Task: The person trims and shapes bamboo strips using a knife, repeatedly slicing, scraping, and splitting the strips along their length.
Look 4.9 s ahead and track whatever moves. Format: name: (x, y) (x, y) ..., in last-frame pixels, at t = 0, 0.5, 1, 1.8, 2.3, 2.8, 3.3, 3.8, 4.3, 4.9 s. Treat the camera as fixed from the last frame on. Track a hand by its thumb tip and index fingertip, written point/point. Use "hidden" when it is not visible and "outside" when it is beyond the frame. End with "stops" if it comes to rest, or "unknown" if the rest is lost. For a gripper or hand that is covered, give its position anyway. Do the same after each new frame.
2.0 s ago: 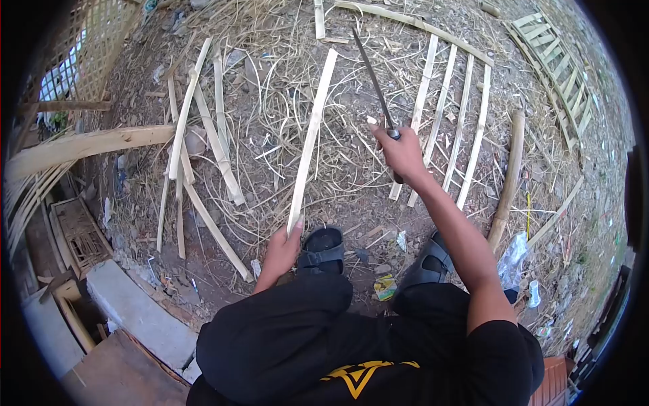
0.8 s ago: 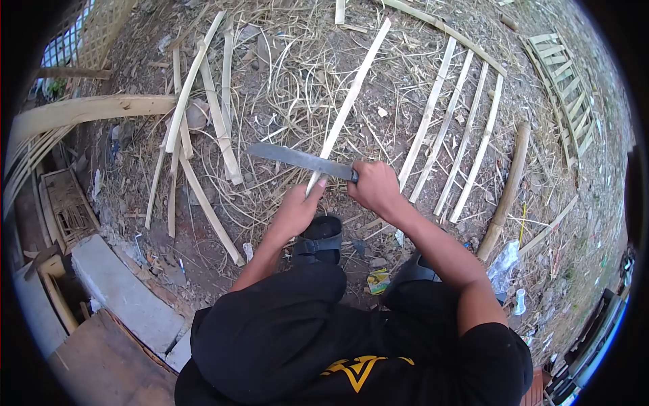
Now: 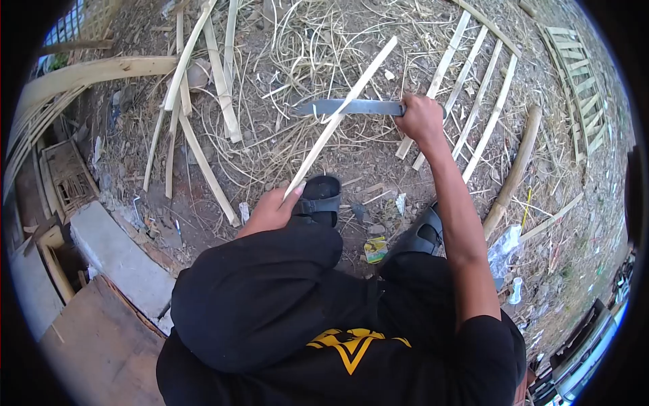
long knife with black handle: (363, 107) (321, 125) (318, 124) (357, 67) (348, 126) (454, 54) (421, 43) (338, 91) (328, 106) (499, 89)
flat pale bamboo strip: (333, 124) (340, 88) (345, 84) (352, 92) (356, 101) (337, 102) (352, 119) (320, 120) (320, 114) (290, 147)
left hand: (301, 184)/(296, 196) (306, 162)/(299, 182) (321, 153)/(308, 171) (325, 165)/(314, 183) (322, 176)/(312, 189) (304, 185)/(297, 208) (331, 156)/(330, 163) (322, 127)/(322, 132) (317, 125)/(309, 126) (285, 163)/(282, 164)
right hand: (400, 114)/(406, 109) (364, 141)/(372, 146) (359, 123)/(367, 123) (384, 99)/(394, 106) (381, 140)/(387, 138) (441, 66)/(447, 88) (388, 58)/(399, 82) (369, 115)/(375, 119) (363, 125)/(368, 127) (485, 84)/(484, 98)

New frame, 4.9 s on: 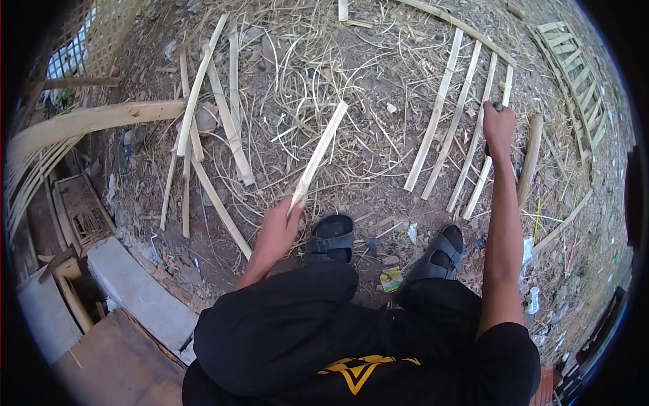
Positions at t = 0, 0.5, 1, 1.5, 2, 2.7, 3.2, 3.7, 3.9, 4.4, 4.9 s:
long knife with black handle: (498, 107) (400, 83) (362, 120) (335, 155) (356, 138) (342, 148) (459, 85) (346, 142) (345, 139) (370, 115) (353, 129)
flat pale bamboo strip: (301, 190) (350, 168) (340, 142) (329, 152) (319, 167) (332, 166) (309, 170) (345, 142) (342, 142) (345, 155) (338, 148)
left hand: (298, 206)/(295, 206) (342, 190)/(349, 197) (325, 177)/(329, 194) (320, 181)/(321, 198) (301, 212)/(306, 230) (314, 203)/(314, 221) (298, 215)/(299, 230) (325, 194)/(330, 187) (322, 183)/(319, 176) (322, 204)/(319, 206) (324, 195)/(320, 199)
right hand: (484, 105)/(484, 118) (369, 109)/(377, 125) (375, 145)/(383, 153) (367, 162)/(375, 157) (392, 148)/(396, 145) (374, 159)/(380, 155) (448, 100)/(449, 109) (367, 167)/(372, 163) (369, 165)/(373, 164) (390, 143)/(394, 144) (379, 150)/(383, 143)

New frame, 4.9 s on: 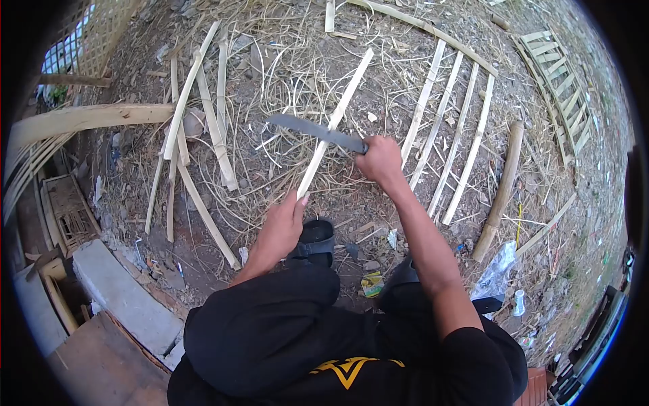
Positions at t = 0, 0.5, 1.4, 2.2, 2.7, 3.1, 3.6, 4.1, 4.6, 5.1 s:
long knife with black handle: (334, 137) (324, 159) (344, 139) (338, 136) (343, 132) (330, 132) (336, 133) (388, 93) (423, 85) (413, 81)
flat pale bamboo strip: (318, 154) (321, 150) (315, 160) (315, 163) (317, 145) (321, 151) (318, 143) (341, 151) (342, 160) (349, 145)
left hand: (304, 199)/(300, 204) (304, 201)/(306, 208) (299, 213)/(304, 225) (302, 217)/(303, 229) (298, 205)/(298, 219) (301, 213)/(302, 226) (297, 213)/(300, 226) (312, 212)/(313, 208) (294, 209)/(305, 213) (301, 210)/(308, 228)
right hand: (358, 157)/(362, 151) (357, 169)/(358, 167) (372, 160)/(372, 156) (368, 149)/(373, 149) (373, 153)/(373, 151) (366, 153)/(367, 150) (355, 153)/(359, 157) (364, 109)/(360, 123) (402, 88)/(388, 99) (388, 86)/(392, 105)

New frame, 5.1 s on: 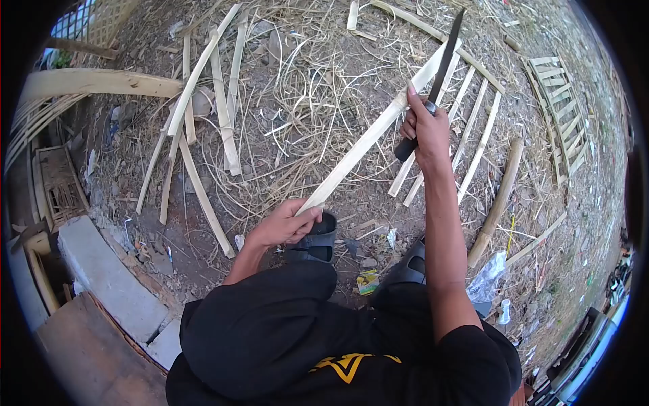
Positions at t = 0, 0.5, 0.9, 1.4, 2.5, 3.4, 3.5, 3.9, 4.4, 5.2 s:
long knife with black handle: (436, 87) (306, 167) (308, 177) (323, 162) (326, 115) (427, 50) (411, 59) (374, 52) (373, 49) (380, 48)
flat pale bamboo strip: (369, 139) (347, 121) (346, 118) (334, 124) (305, 109) (358, 3) (373, 0) outside (406, 7) (403, 15)
left hand: (312, 199)/(316, 218) (315, 181)/(313, 185) (310, 186)/(308, 188) (305, 195)/(302, 204) (281, 165)/(256, 136) unknown
right hand: (413, 89)/(414, 107) (338, 182)/(344, 177) (342, 187)/(348, 183) (353, 166)/(360, 160) (340, 148)/(355, 148) (419, 87)/(423, 116) (408, 96)/(413, 115) (373, 93)/(384, 100) (371, 89)/(389, 93) (378, 83)/(392, 91)

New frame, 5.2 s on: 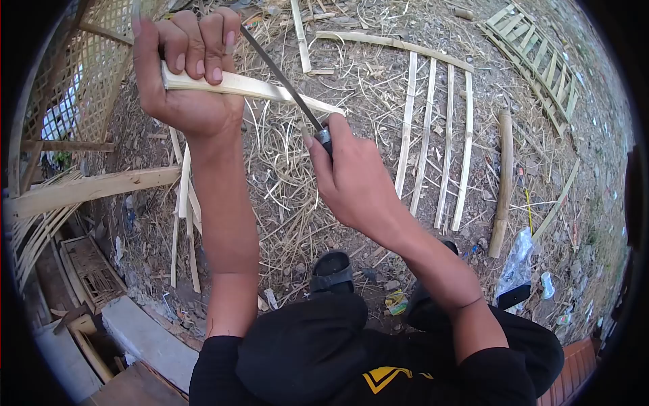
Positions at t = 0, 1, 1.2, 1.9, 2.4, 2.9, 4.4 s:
long knife with black handle: (304, 109) (326, 80) (308, 84) (314, 71) (303, 111) (294, 77) (322, 98)
flat pale bamboo strip: (282, 94) (266, 100) (269, 101) (266, 105) (261, 108) stops
left hand: (140, 23)/(172, 70) (143, 24)/(174, 70) (141, 29)/(169, 73) (139, 30)/(170, 75) (135, 46)/(162, 87) (138, 42)/(166, 85) (128, 58)/(158, 97)
right hand: (312, 143)/(331, 142) (306, 130)/(326, 129) (315, 128)/(332, 132) (309, 120)/(324, 123) (318, 144)/(326, 147) (290, 120)/(310, 125) (318, 142)/(330, 151)

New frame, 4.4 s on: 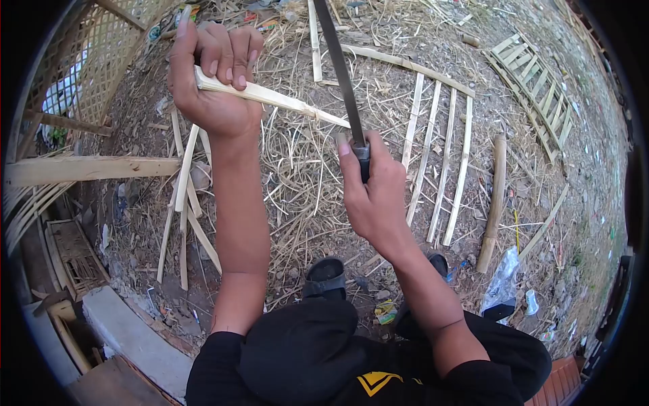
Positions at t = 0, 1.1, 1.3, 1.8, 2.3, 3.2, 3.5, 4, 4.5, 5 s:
long knife with black handle: (351, 107) (376, 150) (363, 154) (344, 144) (329, 155) (303, 205) (305, 202) (316, 197) (351, 131) (410, 120)
flat pale bamboo strip: (304, 108) (269, 150) (269, 168) (294, 194) (317, 172) (304, 190) (301, 191) (301, 208) (314, 229) (309, 233)
left hand: (179, 27)/(203, 75) (142, 157)/(162, 187) (159, 191)/(173, 221) (249, 270)/(247, 224) (316, 227)/(314, 230) (301, 215)/(297, 217) (300, 221)/(296, 229) (294, 244)/(290, 251) (304, 266)/(303, 270) (294, 279)/(291, 280)
right hand: (343, 147)/(351, 156) (361, 172)/(370, 171) (345, 162)/(344, 174) (314, 158)/(327, 164) (310, 184)/(323, 193) (332, 209)/(337, 204) (332, 197)/(337, 192) (349, 202)/(353, 202) (376, 158)/(382, 159) (408, 122)/(414, 128)

